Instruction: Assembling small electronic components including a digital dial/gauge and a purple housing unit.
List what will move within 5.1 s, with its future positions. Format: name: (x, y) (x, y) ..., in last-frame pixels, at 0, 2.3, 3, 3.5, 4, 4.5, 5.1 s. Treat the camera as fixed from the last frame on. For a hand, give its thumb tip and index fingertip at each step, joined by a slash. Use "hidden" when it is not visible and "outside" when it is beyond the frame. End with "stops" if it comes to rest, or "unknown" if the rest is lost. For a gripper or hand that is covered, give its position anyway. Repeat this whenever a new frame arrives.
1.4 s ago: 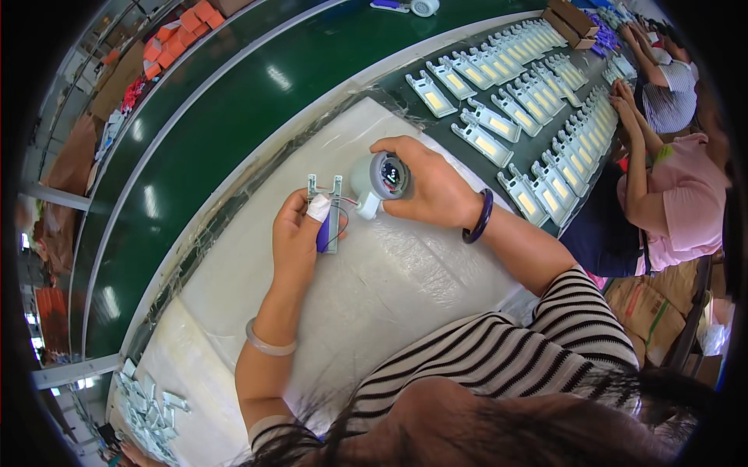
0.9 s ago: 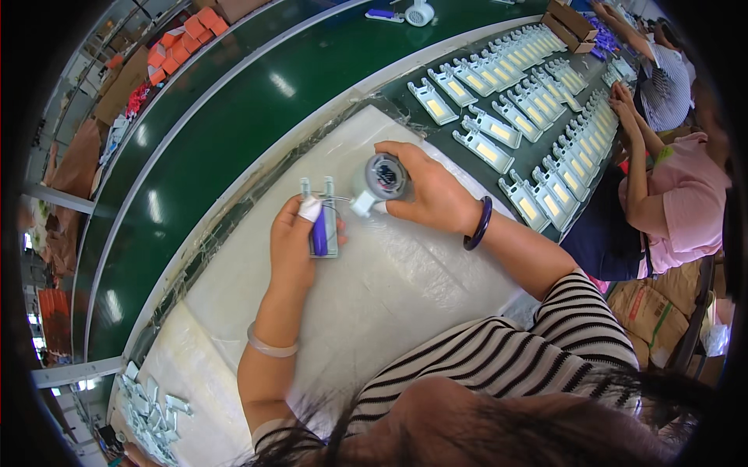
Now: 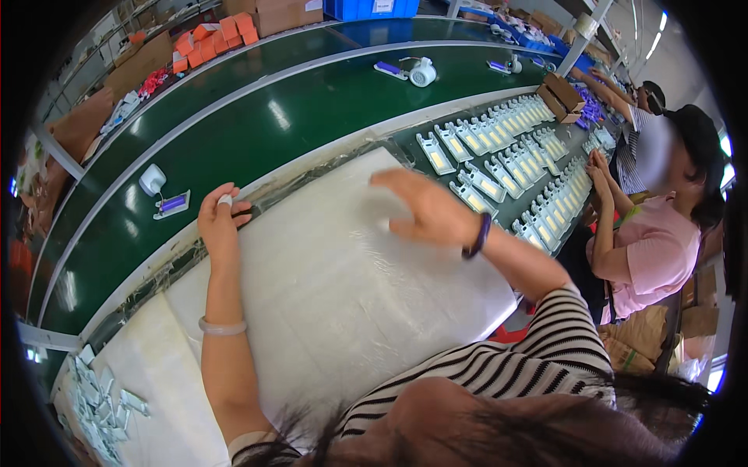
round digital dial head: (422, 74) hidden (395, 253) (392, 253) hidden hidden hidden
housing with purple battery: (392, 71) (351, 249) (358, 254) (360, 251) (363, 254) (365, 256) (366, 259)
small metal clipper tool: hidden (403, 228) (377, 236) (376, 238) (374, 246) stops
left hand: (224, 201)/(228, 185) (352, 218)/(368, 217) (365, 252)/(365, 228) (370, 256)/(367, 226) (376, 262)/(368, 232) (379, 264)/(370, 234) (380, 267)/(373, 235)
right hand: (392, 220)/(376, 182) (412, 235)/(407, 223) (396, 237)/(387, 225) (398, 241)/(389, 234) (394, 244)/(385, 238) stops

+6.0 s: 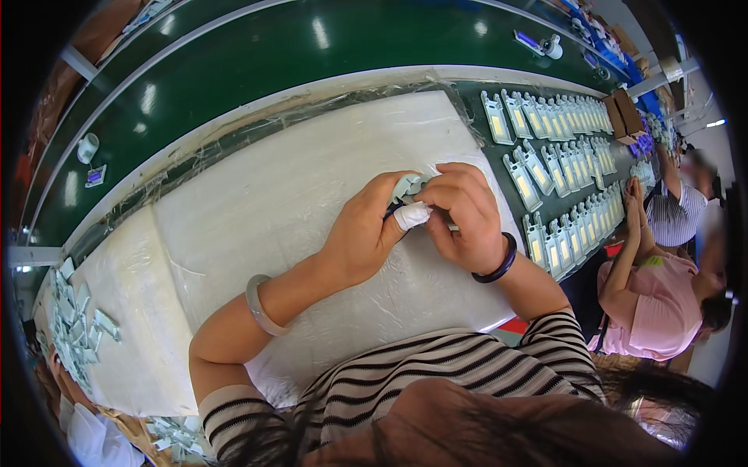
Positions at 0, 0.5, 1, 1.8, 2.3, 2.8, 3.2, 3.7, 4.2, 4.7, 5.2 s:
round digital dial head: hidden hidden hidden hidden hidden hidden hidden (447, 220) (437, 210) (431, 171) (435, 161)
housing with purple battery: (401, 196) (400, 198) (401, 200) (403, 198) (403, 200) (402, 204) (400, 200) (409, 213) (391, 214) (371, 194) (373, 195)
left hand: (417, 213)/(413, 179) (420, 214)/(413, 180) (428, 226)/(415, 171) (418, 220)/(420, 173) (411, 219)/(419, 181) (423, 214)/(418, 187) (425, 216)/(416, 193) (407, 230)/(419, 197) (405, 196)/(420, 189) (373, 161)/(388, 160) (373, 160)/(388, 163)
right hand: (429, 207)/(425, 194) (430, 210)/(424, 199) (433, 211)/(427, 201) (433, 212)/(424, 200) (429, 215)/(424, 204) (429, 213)/(426, 204) (433, 213)/(427, 203) (420, 249)/(409, 186) (433, 242)/(420, 169) (439, 191)/(442, 146) (446, 181)/(449, 147)

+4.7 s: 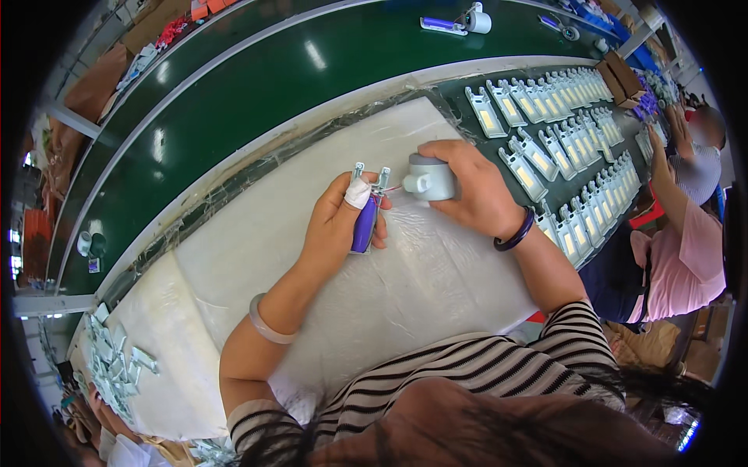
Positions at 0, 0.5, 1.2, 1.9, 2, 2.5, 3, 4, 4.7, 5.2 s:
round digital dial head: (430, 179) (434, 168) (435, 165) (436, 165) (435, 164) (434, 166) (434, 164) (123, 164) stops
housing with purple battery: (366, 215) (373, 213) (379, 217) (385, 216) (387, 216) (389, 216) (392, 213) (128, 203) stops
round digital dial head: (478, 20) (478, 20) (478, 20) (478, 20) (478, 20) (478, 20) (478, 20) (397, 25) (392, 92) (409, 241)
housing with purple battery: (442, 26) (442, 26) (442, 26) (442, 26) (442, 26) (442, 26) (442, 26) (356, 41) (354, 85) (364, 200)
left hand: (362, 183)/(379, 178) (362, 182)/(381, 181) (381, 197)/(375, 195) (384, 204)/(378, 197) (386, 206)/(380, 198) (385, 205)/(380, 198) (383, 200)/(381, 193) (221, 146)/(200, 148) (323, 146)/(297, 108) (390, 206)/(389, 175)
right hand: (435, 199)/(428, 155) (440, 188)/(430, 156) (434, 190)/(433, 138) (437, 192)/(436, 135) (437, 192)/(437, 135) (434, 191)/(436, 137) (440, 189)/(436, 135) (413, 53)/(393, 38) (374, 52)/(374, 60) (445, 174)/(412, 174)

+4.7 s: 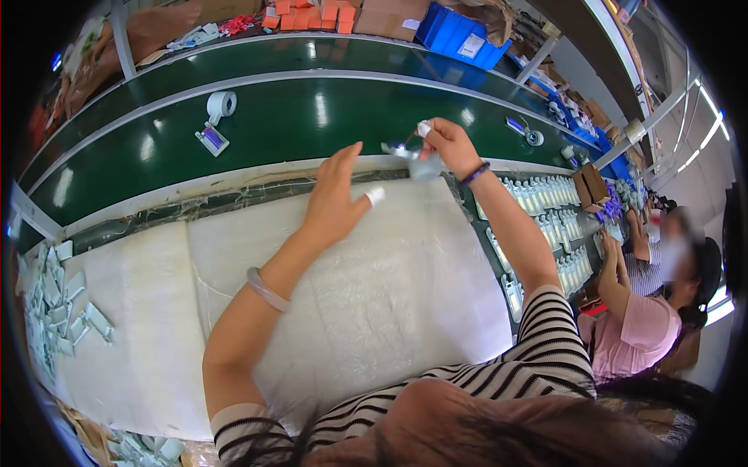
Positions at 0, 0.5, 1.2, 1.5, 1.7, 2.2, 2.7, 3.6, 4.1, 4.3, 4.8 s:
round digital dial head: (424, 166) (443, 266) (458, 257) (464, 253) (461, 252) (460, 248) (457, 248) hidden hidden hidden hidden
housing with purple battery: (400, 151) (424, 228) (435, 238) (420, 241) (418, 241) (427, 238) (436, 235) (440, 239) (438, 239) stops
small metal clipper tool: hidden (456, 233) (449, 245) (431, 244) (426, 240) (426, 240) (423, 248) stops
left hand: (368, 188)/(361, 149) (417, 246)/(417, 225) (413, 230)/(423, 226) (402, 224)/(414, 231) (401, 232)/(412, 230) (407, 250)/(415, 230) (410, 260)/(419, 233) (417, 265)/(424, 235) (425, 265)/(422, 239) (424, 264)/(423, 239) (421, 259)/(422, 240)
right hand: (422, 131)/(418, 137) (465, 231)/(439, 227) (442, 253)/(449, 243) (438, 254)/(439, 239) (443, 251)/(440, 234) (441, 253)/(442, 242) (437, 259)/(438, 246) (433, 260)/(436, 249) stops

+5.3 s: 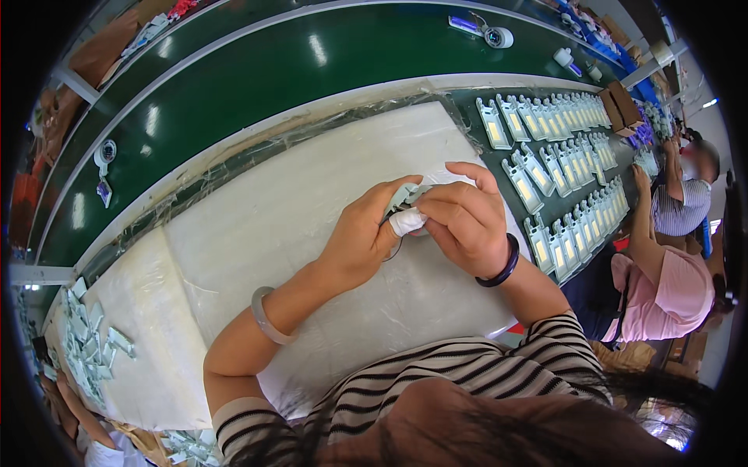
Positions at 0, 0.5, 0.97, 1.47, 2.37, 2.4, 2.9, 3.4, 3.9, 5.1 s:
left hand: (407, 219)/(417, 183) (428, 222)/(419, 181) (427, 226)/(413, 176) (429, 232)/(413, 177) (416, 220)/(417, 181) (416, 220)/(417, 181) (408, 223)/(416, 190) (403, 215)/(411, 190) stops

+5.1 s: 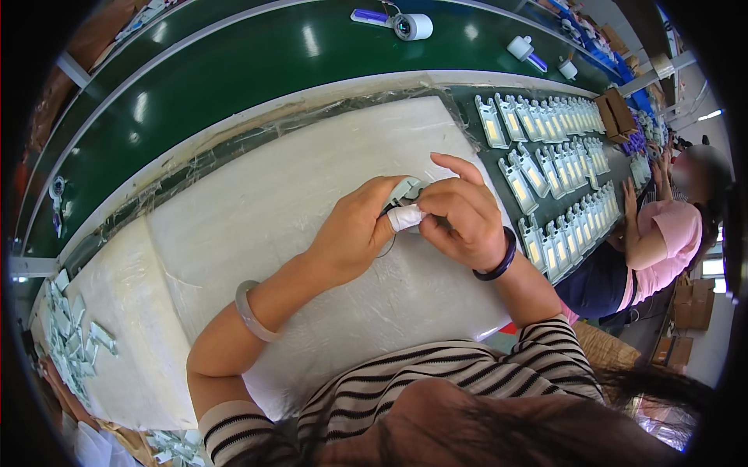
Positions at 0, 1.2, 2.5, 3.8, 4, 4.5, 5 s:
round digital dial head: hidden hidden hidden hidden (420, 220) (419, 184) (442, 166)
housing with purple battery: (400, 197) (392, 201) (392, 204) (396, 195) (384, 191) (359, 170) (371, 186)
left hand: (397, 216)/(407, 183) (415, 219)/(410, 179) (413, 217)/(414, 170) (393, 210)/(402, 184) (398, 203)/(395, 190) (380, 173)/(368, 159) (391, 196)/(380, 177)
right hand: (425, 211)/(424, 206) (420, 218)/(421, 206) (422, 219)/(417, 207) (419, 210)/(415, 203) (415, 209)/(415, 187) (411, 202)/(418, 139) (426, 178)/(467, 121)

